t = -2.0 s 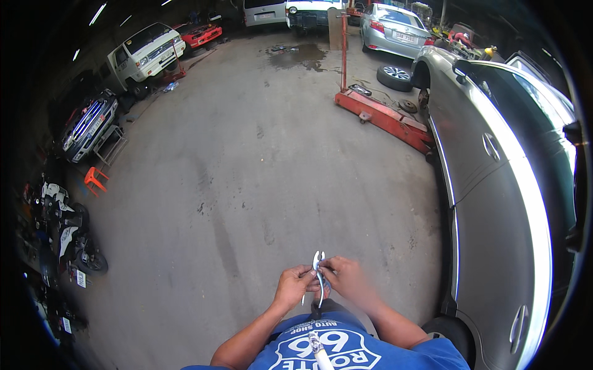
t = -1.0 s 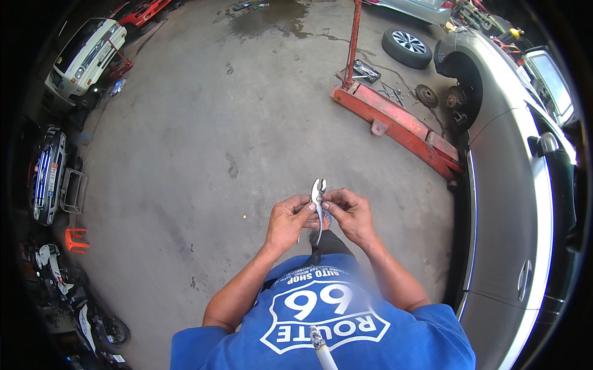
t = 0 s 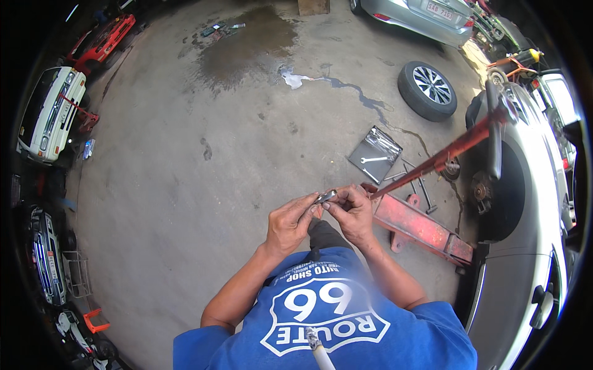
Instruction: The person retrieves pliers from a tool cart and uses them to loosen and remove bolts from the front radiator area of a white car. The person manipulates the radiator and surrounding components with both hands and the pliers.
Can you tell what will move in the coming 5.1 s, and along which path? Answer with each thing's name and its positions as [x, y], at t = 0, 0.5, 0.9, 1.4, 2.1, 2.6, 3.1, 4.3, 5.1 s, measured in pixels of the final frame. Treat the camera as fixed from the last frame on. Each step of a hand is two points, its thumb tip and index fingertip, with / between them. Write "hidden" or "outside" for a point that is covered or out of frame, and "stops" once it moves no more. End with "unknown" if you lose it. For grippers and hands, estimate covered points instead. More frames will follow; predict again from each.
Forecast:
metal slip-joint pliers: [320, 201] [285, 66] [287, 17] outside outside outside outside stops
left hand: [314, 207]/[316, 193] [280, 63]/[283, 62] [281, 14]/[285, 16] outside outside outside outside outside outside
right hand: [325, 205]/[328, 200] [290, 70]/[292, 68] [282, 23]/[280, 30] outside outside outside outside stops

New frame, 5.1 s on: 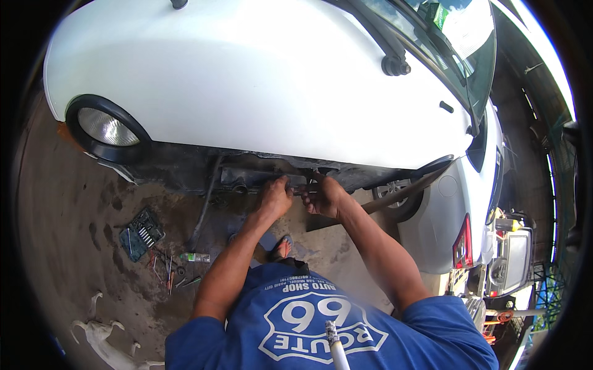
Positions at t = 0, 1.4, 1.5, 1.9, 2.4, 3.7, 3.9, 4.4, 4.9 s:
metal slip-joint pliers: [306, 190] [321, 191] [320, 189] [330, 227] [338, 240] [324, 179] [292, 208] [224, 243] [239, 233]
left hand: [288, 189]/[286, 181] [271, 232]/[268, 227] [261, 238]/[259, 234] [269, 286]/[262, 284] [282, 283]/[274, 280] [267, 283]/[259, 281] [255, 285]/[250, 284] [247, 317]/[248, 318] [307, 290]/[306, 290]
right hand: [314, 173]/[303, 186] [330, 180]/[309, 183] [331, 180]/[310, 185] [328, 227]/[320, 228] [336, 242]/[337, 240] [325, 194]/[320, 187] [293, 219]/[287, 214] [230, 244]/[231, 238] [246, 233]/[249, 227]

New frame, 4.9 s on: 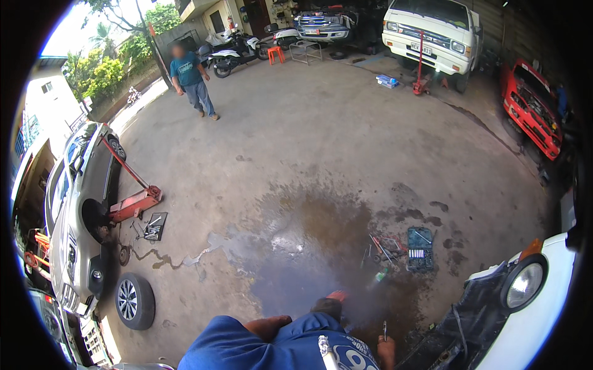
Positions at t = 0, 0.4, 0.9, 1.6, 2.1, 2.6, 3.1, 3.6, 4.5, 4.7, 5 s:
metal slip-joint pliers: [385, 332] [380, 349] outside outside outside outside outside outside outside outside outside
left hand: [289, 331]/[287, 329] [298, 290]/[298, 289] [405, 319]/[409, 319] [367, 338]/[369, 338] outside outside outside outside outside [394, 330]/[398, 331] [353, 299]/[355, 298]
right hand: [381, 336]/[381, 341] [372, 352]/[370, 356] outside outside outside outside outside outside outside outside outside

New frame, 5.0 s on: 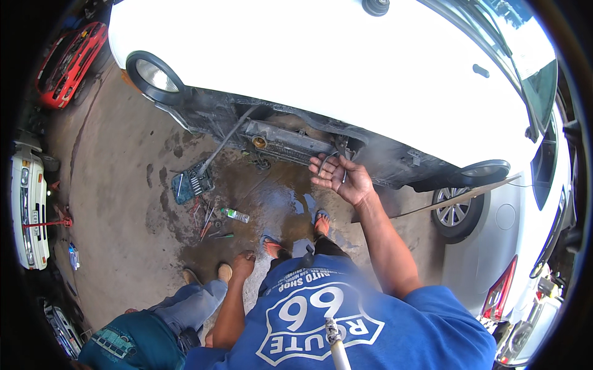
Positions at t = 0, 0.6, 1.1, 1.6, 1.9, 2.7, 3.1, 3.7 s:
metal slip-joint pliers: [335, 159] [338, 159] [338, 151] [336, 156] [337, 159] [353, 166] [364, 158] [360, 158]
left hand: [253, 255]/[252, 251] [285, 210]/[286, 205] [300, 203]/[301, 196] [310, 184]/[312, 180] [319, 168]/[319, 161] [311, 150]/[316, 142] [336, 147]/[341, 137] [339, 148]/[343, 149]
right hand: [342, 154]/[320, 155] [347, 146]/[329, 158] [341, 143]/[324, 161] [348, 146]/[329, 157] [344, 150]/[324, 150] [348, 177]/[350, 173] [364, 171]/[368, 171] [353, 173]/[362, 169]

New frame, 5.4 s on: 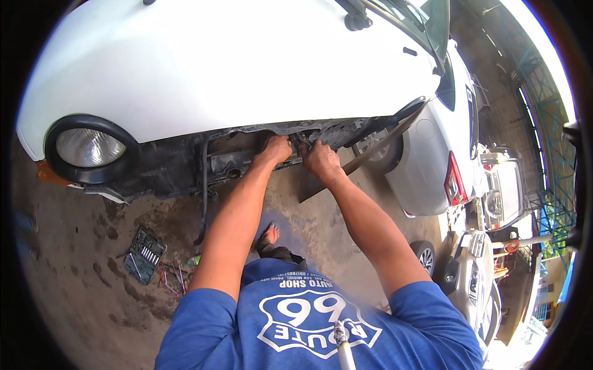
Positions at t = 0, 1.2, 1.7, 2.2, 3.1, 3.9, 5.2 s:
metal slip-joint pliers: [307, 145] [305, 146] [308, 146] [311, 149] [299, 162] [301, 168] [291, 158]
left hand: [288, 143]/[286, 143] [282, 165]/[279, 142] [286, 165]/[281, 143] [291, 163]/[281, 143] [287, 163]/[283, 153] [286, 168]/[283, 163] [274, 138]/[269, 136]
right hand: [303, 147]/[318, 147] [314, 159]/[318, 153] [317, 160]/[320, 154] [318, 161]/[323, 154] [299, 166]/[290, 173] [304, 165]/[294, 171] [293, 145]/[287, 157]

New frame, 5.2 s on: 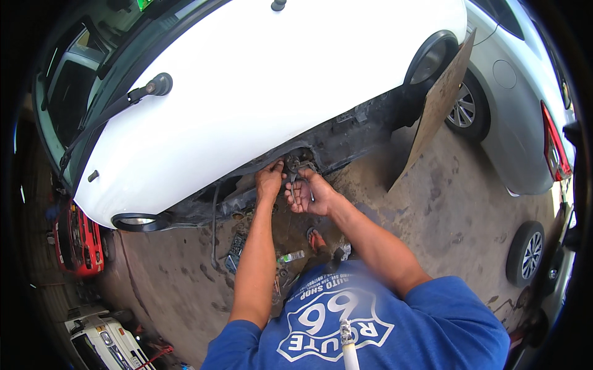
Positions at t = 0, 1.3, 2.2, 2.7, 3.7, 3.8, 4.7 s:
left hand: [284, 162]/[284, 159] [281, 158]/[281, 169] [284, 157]/[286, 168] [286, 156]/[283, 168] [290, 159]/[286, 158] [289, 159]/[285, 155] [318, 230]/[317, 223]
right hand: [300, 167]/[287, 185] [298, 169]/[290, 191] [300, 170]/[292, 193] [294, 179]/[280, 192] [297, 178]/[288, 189] [297, 174]/[288, 188] [301, 165]/[297, 188]

